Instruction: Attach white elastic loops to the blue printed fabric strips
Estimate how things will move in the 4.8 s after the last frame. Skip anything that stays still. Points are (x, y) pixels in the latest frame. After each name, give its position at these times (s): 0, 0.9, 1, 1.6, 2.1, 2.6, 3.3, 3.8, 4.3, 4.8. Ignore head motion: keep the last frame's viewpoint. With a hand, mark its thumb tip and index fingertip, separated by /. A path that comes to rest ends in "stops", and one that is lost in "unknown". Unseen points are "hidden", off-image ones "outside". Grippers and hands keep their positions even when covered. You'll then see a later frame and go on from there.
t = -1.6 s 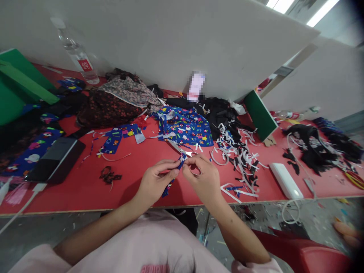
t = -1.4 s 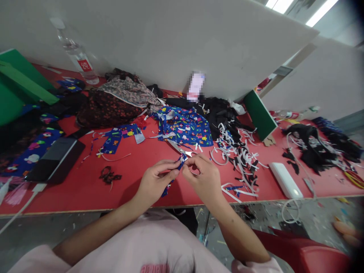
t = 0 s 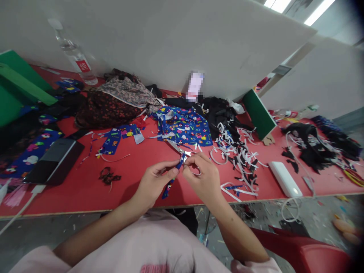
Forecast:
folded blue printed fabric strip: (172, 177) (171, 174) (170, 175) (171, 180) (173, 178) (169, 185) (164, 183) (163, 192) (145, 202) (129, 188)
left hand: (179, 170)/(179, 162) (171, 165)/(174, 161) (169, 166)/(173, 162) (174, 167)/(181, 167) (179, 170)/(183, 170) (176, 168)/(181, 172) (167, 163)/(169, 172) (165, 165)/(162, 180) (145, 174)/(154, 188) (129, 163)/(132, 176)
right hand: (189, 166)/(186, 169) (204, 159)/(202, 162) (213, 159)/(213, 166) (177, 159)/(179, 163) (178, 160)/(180, 165) (173, 176)/(169, 167) (177, 186)/(174, 185) (170, 169)/(175, 179) (133, 173)/(131, 165) (149, 186)/(153, 188)

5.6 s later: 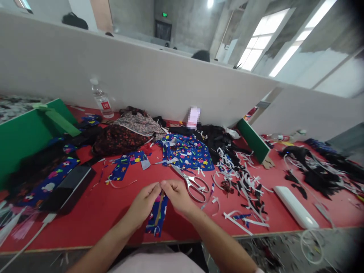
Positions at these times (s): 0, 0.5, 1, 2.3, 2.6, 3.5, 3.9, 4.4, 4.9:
folded blue printed fabric strip: (158, 215) (158, 192) (160, 207) (140, 196) (142, 193) (133, 193) (135, 192) (134, 194) (123, 197)
left hand: (164, 185)/(168, 188) (159, 183)/(164, 181) (160, 201)/(161, 203) (126, 188)/(130, 204) (128, 191)/(128, 202) (122, 198)/(126, 187) (123, 195)/(126, 188) (122, 194)/(125, 199) (116, 204)/(117, 194)
right hand: (163, 182)/(166, 195) (167, 175)/(169, 185) (168, 188)/(176, 198) (156, 184)/(161, 200) (158, 182)/(159, 199) (148, 195)/(145, 180) (149, 185)/(149, 190) (148, 182)/(150, 197) (131, 193)/(138, 195)

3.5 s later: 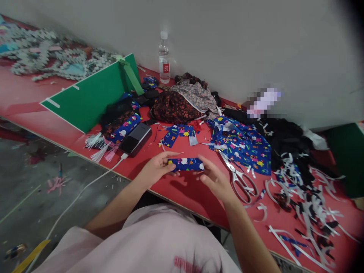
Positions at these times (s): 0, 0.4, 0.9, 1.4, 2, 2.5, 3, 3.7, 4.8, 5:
folded blue printed fabric strip: (186, 164) (186, 163) (184, 164) (172, 162) (169, 160) (168, 152) (161, 143) (164, 144) (164, 144) (167, 143)
thin white paper strip: (173, 153) (173, 153) (173, 153) (173, 153) (166, 131) hidden hidden hidden hidden hidden
blue printed fabric offcut: (171, 136) (171, 136) (171, 136) (171, 136) (171, 136) (173, 135) (173, 132) (179, 126) (183, 128) (183, 128)
left hand: (178, 165)/(179, 156) (177, 162)/(178, 156) (176, 160)/(176, 165) (168, 166)/(169, 157) (167, 164)/(171, 160) (166, 155)/(168, 150) (174, 152)/(174, 145) (168, 156)/(166, 146) (170, 154)/(167, 145) (171, 150)/(168, 142)
right hand: (201, 172)/(198, 156) (202, 163)/(198, 167) (200, 160)/(197, 173) (180, 162)/(183, 166) (177, 137)/(169, 135) (181, 137)/(176, 133) (188, 132)/(187, 130) (182, 133)/(178, 132) (259, 189)/(246, 183) (311, 201)/(294, 186)

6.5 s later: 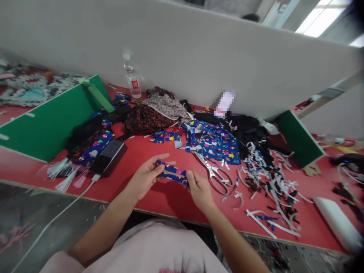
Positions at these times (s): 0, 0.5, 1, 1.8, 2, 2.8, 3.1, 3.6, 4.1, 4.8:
folded blue printed fabric strip: (173, 173) (161, 167) (152, 159) (152, 159) (152, 159) (152, 159) (152, 159) (158, 164) (197, 156) (195, 155)
left hand: (165, 164)/(167, 156) (153, 156)/(152, 157) (175, 163)/(177, 160) unknown
right hand: (189, 172)/(185, 182) (176, 165)/(175, 174) (224, 135)/(221, 133) (222, 112)/(224, 107) (226, 113)/(227, 108) (216, 161)/(215, 158) (217, 175)/(212, 168) (215, 174)/(213, 169) (209, 118)/(209, 117) (207, 118)/(206, 120)

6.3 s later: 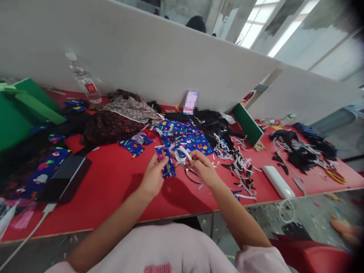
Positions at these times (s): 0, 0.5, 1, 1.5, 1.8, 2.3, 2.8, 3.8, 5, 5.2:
folded blue printed fabric strip: (166, 162) (168, 168) (169, 164) (168, 167) (167, 169) (171, 171) (171, 170) (171, 174) (176, 186) (178, 191)
curled white elastic strip: (183, 155) (186, 155) (188, 160) (183, 166) (186, 167) (184, 178) (184, 178) (183, 175) (187, 181) (181, 176)
left hand: (170, 156)/(169, 154) (173, 165)/(172, 160) (175, 162)/(175, 156) (173, 162)/(174, 157) (172, 168)/(172, 162) (172, 168)/(176, 170) (174, 168)/(178, 171) (172, 166)/(177, 171) (178, 174)/(178, 177) (177, 176)/(177, 178)
right hand: (190, 162)/(190, 160) (195, 163)/(195, 160) (198, 162)/(195, 156) (187, 170)/(186, 169) (190, 167)/(189, 168) (180, 167)/(182, 169) (181, 168)/(182, 170) (182, 169)/(183, 169) (186, 174)/(184, 172) (189, 174)/(186, 175)

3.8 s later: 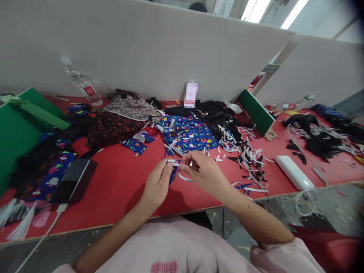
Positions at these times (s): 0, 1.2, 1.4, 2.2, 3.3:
folded blue printed fabric strip: (172, 171) (180, 183) (182, 188) (168, 168) (172, 169)
curled white elastic strip: (183, 172) (189, 178) (182, 173) (200, 167) (188, 186)
left hand: (171, 163)/(177, 168) (178, 171)/(179, 174) (177, 173)/(178, 175) (162, 157)/(162, 158) (173, 166)/(176, 161)
right hand: (182, 166)/(183, 165) (187, 170)/(184, 168) (190, 170)/(186, 172) (210, 171)/(209, 173) (177, 167)/(181, 171)

